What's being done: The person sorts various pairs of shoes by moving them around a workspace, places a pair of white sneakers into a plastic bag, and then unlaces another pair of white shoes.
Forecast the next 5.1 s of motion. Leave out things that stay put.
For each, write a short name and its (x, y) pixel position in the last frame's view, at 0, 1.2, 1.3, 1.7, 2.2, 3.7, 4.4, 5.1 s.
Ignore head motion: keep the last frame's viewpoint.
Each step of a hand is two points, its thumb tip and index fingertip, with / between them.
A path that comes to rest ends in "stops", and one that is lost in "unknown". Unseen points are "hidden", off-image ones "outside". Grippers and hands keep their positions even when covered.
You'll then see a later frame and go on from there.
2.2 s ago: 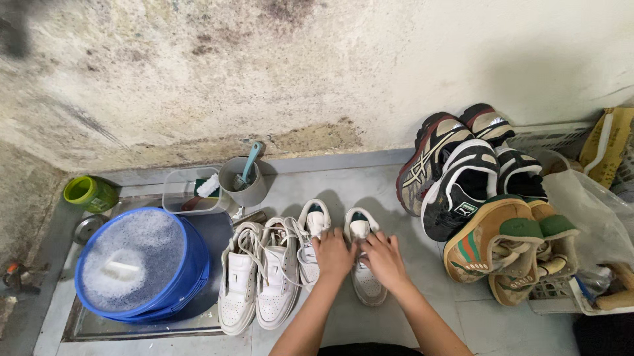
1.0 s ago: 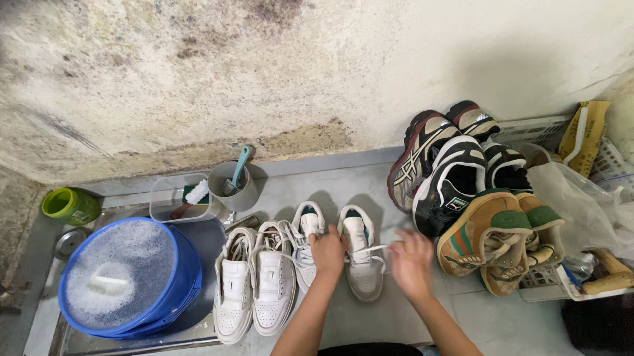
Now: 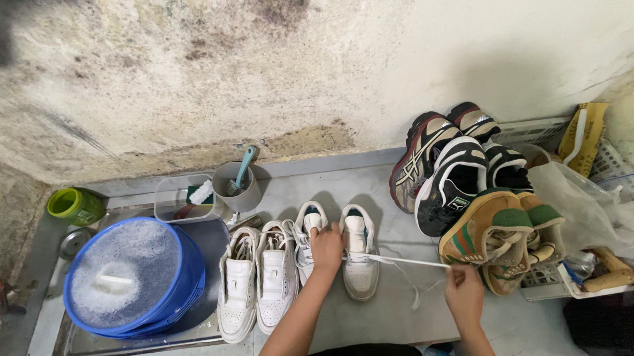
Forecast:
white shoelace: (401, 262) (382, 266) (375, 262) (413, 277) (416, 277) (386, 256) (377, 253) (396, 271)
left hand: (343, 233)/(336, 234) (352, 262)/(347, 255) (350, 262)/(346, 254) (339, 255)/(341, 246) (338, 236)/(334, 235) (339, 236)/(337, 235) (338, 237)/(335, 237) (360, 257)/(356, 248)
right hand: (446, 268)/(452, 266) (386, 278)/(386, 261) (377, 274)/(376, 257) (356, 265)/(357, 257) (353, 258)/(354, 254) (400, 248)/(402, 244) (382, 251)/(381, 248) (409, 256)/(414, 238)

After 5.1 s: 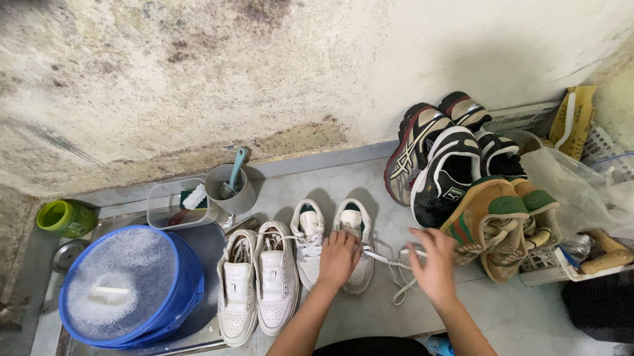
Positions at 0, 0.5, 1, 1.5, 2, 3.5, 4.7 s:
white shoelace: (394, 265) (411, 258) (415, 258) (414, 258) (409, 253) (363, 254) (299, 258)
left hand: (359, 252)/(354, 243) (359, 255)/(359, 244) (361, 256)/(352, 251) (358, 259)/(353, 256) (356, 251)/(357, 256) (344, 245)/(338, 236) (241, 219)/(243, 220)
right hand: (407, 249)/(411, 231) (361, 232)/(363, 227) (367, 236)/(367, 229) (364, 238)/(364, 230) (368, 233)/(367, 227) (367, 235)/(363, 230) (370, 234)/(369, 230)

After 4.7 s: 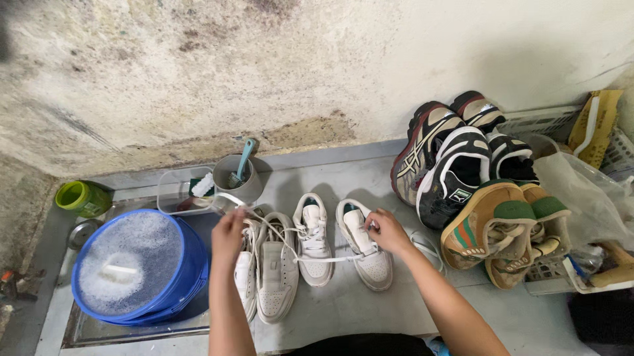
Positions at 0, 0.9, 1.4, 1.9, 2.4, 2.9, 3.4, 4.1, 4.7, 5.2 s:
white sneaker with teal lining: (365, 245) (356, 244) (360, 221) (361, 221) (365, 222) (365, 221) (368, 219) (362, 223) (369, 216) (369, 216)
white shoelace: (297, 252) (363, 253) (232, 269) (322, 240) (325, 235) (221, 252) (334, 257) (282, 272) (349, 264) (402, 246)
left hand: (242, 211)/(245, 212) (359, 273)/(354, 267) (44, 307)/(77, 321) (350, 265)/(326, 236) (347, 252)/(344, 257) (201, 251)/(222, 246) (361, 256)/(346, 248) (295, 248)/(298, 260) (356, 221)/(343, 234) (371, 220)/(366, 205)
right hand: (369, 233)/(369, 229) (358, 197)/(355, 198) (370, 179)/(368, 176) (374, 185)/(369, 174) (367, 204)/(366, 184) (367, 204)/(366, 182) (367, 204)/(367, 185) (366, 203)/(365, 181) (345, 269)/(330, 263) (435, 211)/(429, 220)

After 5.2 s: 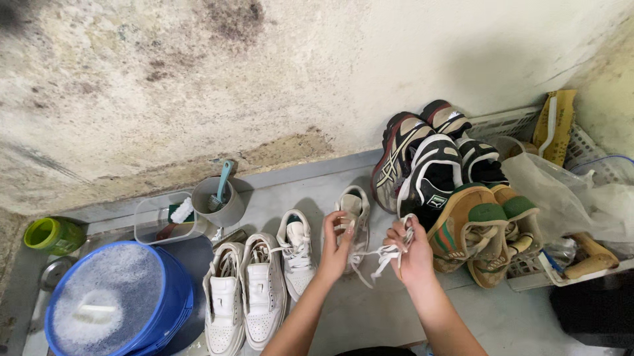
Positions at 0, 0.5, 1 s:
left hand: (354, 230)/(348, 216) (373, 242)/(376, 236) (363, 214)/(358, 191)
right hand: (414, 216)/(409, 225) (384, 244)/(394, 220) (390, 233)/(381, 233)

